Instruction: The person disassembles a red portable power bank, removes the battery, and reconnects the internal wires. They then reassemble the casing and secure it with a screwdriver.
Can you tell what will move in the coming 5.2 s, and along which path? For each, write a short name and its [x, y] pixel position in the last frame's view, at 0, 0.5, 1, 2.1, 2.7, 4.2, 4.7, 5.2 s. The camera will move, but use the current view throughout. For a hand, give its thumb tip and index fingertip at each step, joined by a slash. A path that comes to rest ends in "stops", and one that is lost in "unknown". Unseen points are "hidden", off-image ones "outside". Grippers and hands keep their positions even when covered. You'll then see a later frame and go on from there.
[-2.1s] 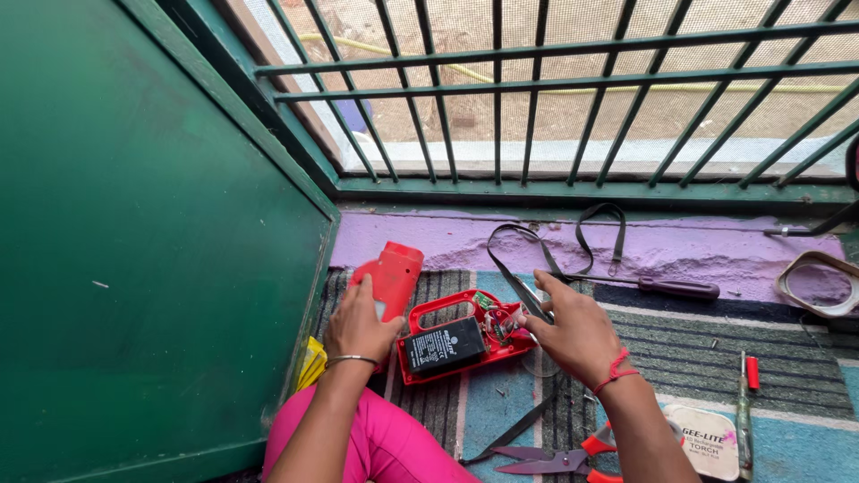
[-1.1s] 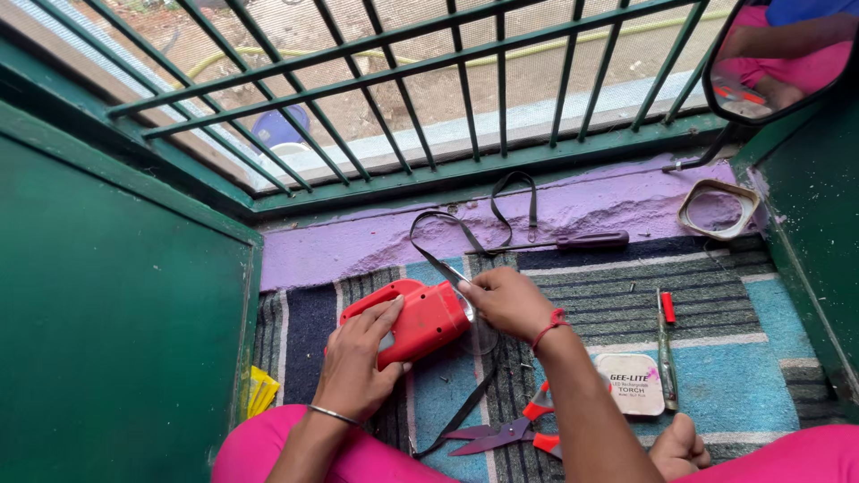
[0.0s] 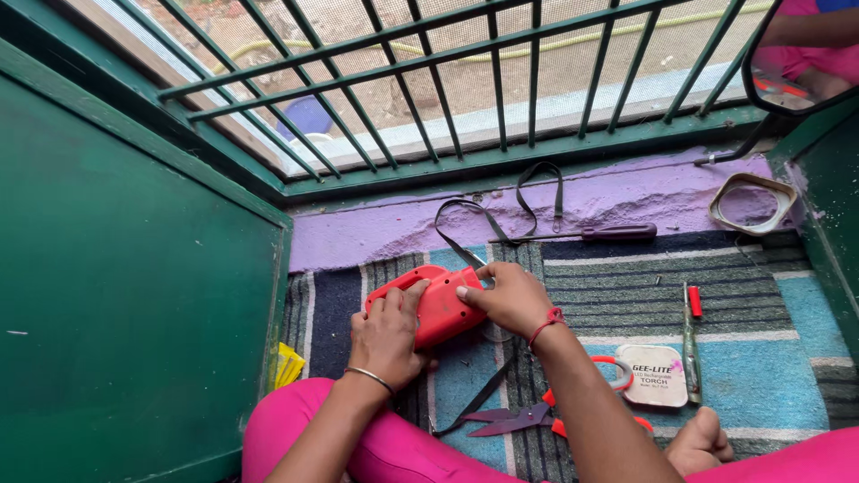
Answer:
red torch casing cover with LED panel: [429, 309] [423, 314] [425, 319] [420, 323] [422, 323] stops
red torch casing half with battery: [416, 276] [375, 310] hidden hidden hidden hidden hidden hidden
left hand: [434, 365]/[424, 277] [428, 361]/[414, 282] [460, 353]/[413, 276] [470, 292]/[436, 236] [376, 258]/[372, 234] [457, 365]/[406, 277] [460, 359]/[405, 281] [396, 272]/[398, 287]
right hand: [459, 294]/[478, 279] [473, 292]/[497, 263] [592, 329]/[611, 303] [526, 294]/[543, 255] [516, 291]/[528, 244] [568, 284]/[564, 260] [547, 350]/[552, 349] [541, 287]/[536, 271]

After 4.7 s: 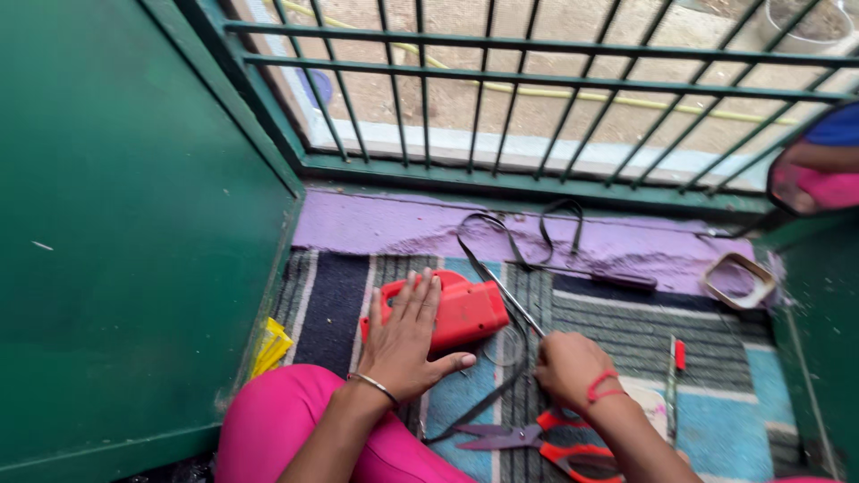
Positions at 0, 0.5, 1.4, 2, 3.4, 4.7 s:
left hand: [472, 361]/[433, 274] [418, 263]/[413, 278] [428, 269]/[431, 277] [428, 268]/[430, 278] [427, 267]/[426, 277] [380, 303]/[392, 291]
right hand: [542, 370]/[545, 370] [556, 311]/[551, 294] [450, 269]/[451, 261] [449, 270]/[450, 253] [679, 324]/[691, 322] [391, 289]/[388, 280]

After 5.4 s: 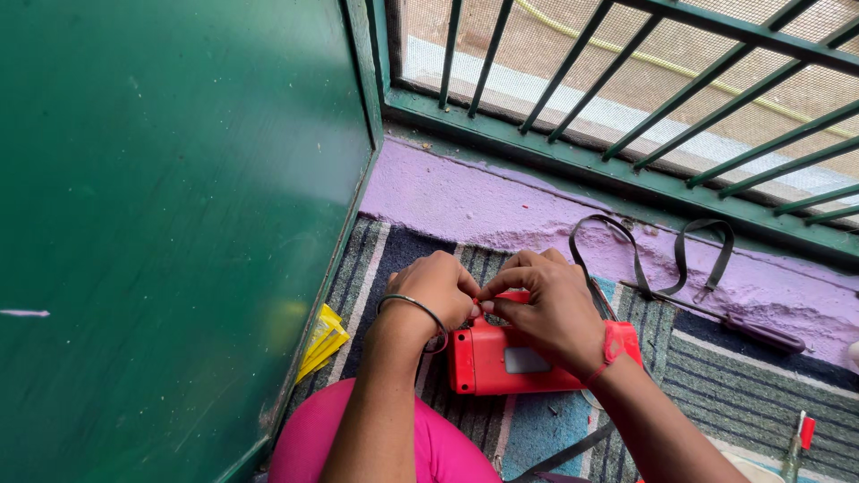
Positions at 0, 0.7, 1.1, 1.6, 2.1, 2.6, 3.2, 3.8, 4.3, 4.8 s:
red torch casing cover with LED panel: [537, 360] [540, 360] [542, 356] [540, 353] [543, 348] [545, 349] [539, 353] [540, 343] stops
clear-handled tester screwdriver: [793, 451] [793, 451] [793, 451] [807, 427] [825, 398] [631, 318] [588, 310] [566, 297] [550, 297] [565, 291]
left hand: [476, 314]/[480, 301] [475, 314]/[476, 298] [474, 315]/[477, 297] [474, 314]/[482, 293] [486, 305]/[518, 262] [496, 308]/[542, 282] [517, 292]/[535, 288] [517, 294]/[540, 286] [518, 287]/[542, 283] [524, 289]/[543, 284]
right hand: [490, 308]/[487, 299] [489, 300]/[488, 289] [486, 303]/[489, 297] [741, 359]/[749, 357] [804, 394]/[801, 379] [625, 317]/[615, 312] [607, 302]/[608, 317] [593, 283]/[576, 268] [569, 273]/[565, 265] [581, 286]/[580, 276]

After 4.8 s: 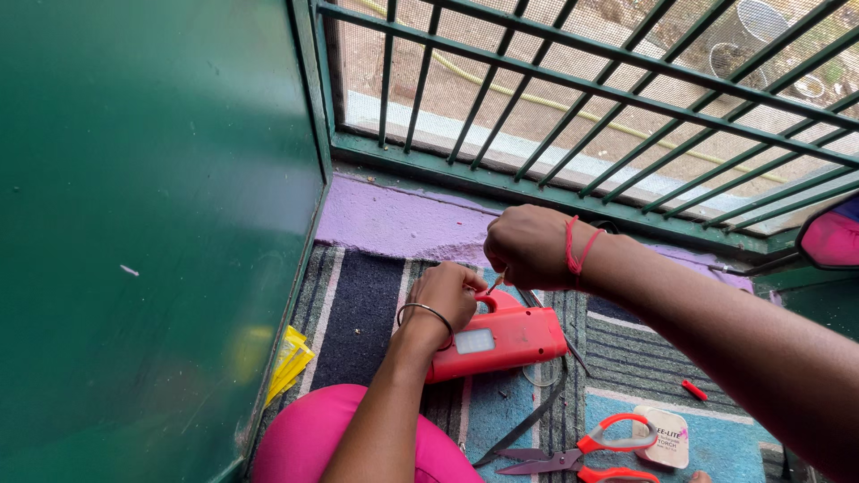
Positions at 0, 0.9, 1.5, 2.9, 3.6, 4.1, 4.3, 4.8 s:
clear-handled tester screwdriver: [498, 280] [503, 285] [506, 288] hidden hidden [549, 287] [530, 279] [539, 285]
left hand: [469, 292]/[484, 286] [467, 292]/[487, 283] [471, 300]/[487, 284] [475, 297]/[484, 289] [473, 301]/[486, 293] [430, 309]/[425, 300] [434, 307]/[428, 303] [482, 304]/[477, 289]
right hand: [511, 279]/[510, 271] [510, 276]/[508, 271] [526, 289]/[532, 283] [506, 279]/[513, 267] [505, 281]/[518, 272] [531, 282]/[525, 262] [517, 273]/[519, 259] [521, 295]/[534, 288]

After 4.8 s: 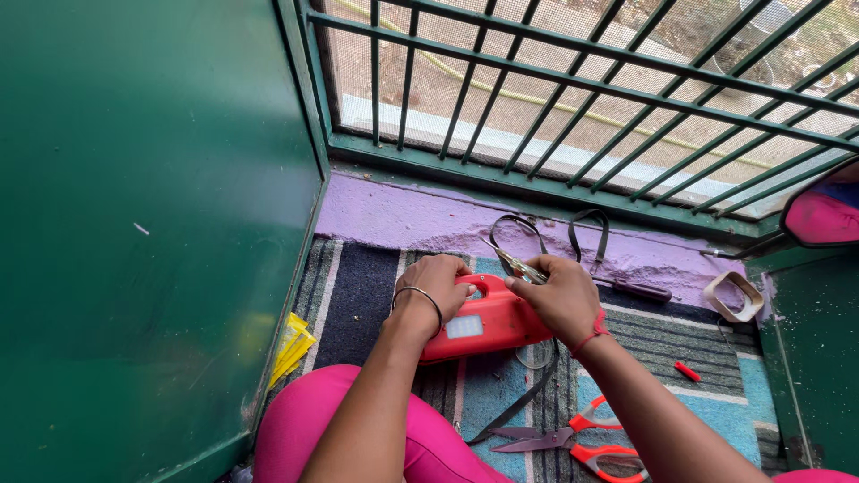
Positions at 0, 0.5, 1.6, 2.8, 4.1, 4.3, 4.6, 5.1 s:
red torch casing cover with LED panel: [481, 322] [481, 320] [478, 337] [475, 338] [479, 340] stops
clear-handled tester screwdriver: [521, 267] hidden [525, 277] [440, 290] [437, 285] [436, 285] hidden hidden
left hand: [472, 291]/[468, 276] [472, 284]/[466, 281] [464, 279]/[455, 295] [418, 310]/[423, 299] [423, 314]/[427, 297] [421, 315]/[429, 296] [423, 313]/[429, 294] [424, 316]/[428, 301]
right hand: [510, 281]/[523, 274] [487, 278]/[503, 281] [528, 290]/[530, 275] [459, 289]/[464, 286] [438, 287]/[444, 271] [450, 287]/[442, 270] [449, 282]/[457, 281] [440, 278]/[453, 275]

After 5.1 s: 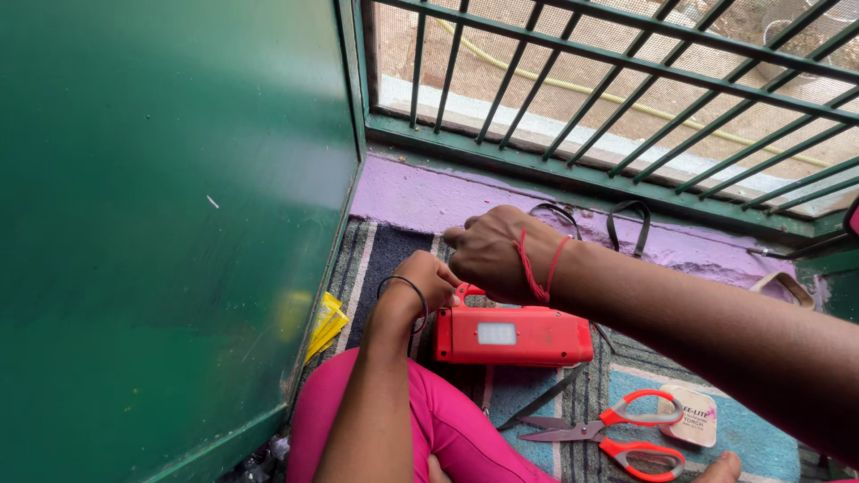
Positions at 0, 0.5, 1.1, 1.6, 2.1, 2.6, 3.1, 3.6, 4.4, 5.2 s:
right hand: [478, 267]/[492, 265] [484, 270]/[494, 270] [482, 276]/[496, 271] [475, 282]/[483, 279] [483, 278]/[493, 276] [481, 285]/[488, 287] [492, 287]/[486, 269] [493, 283]/[488, 275] [480, 290]/[474, 275] [591, 282]/[599, 284]

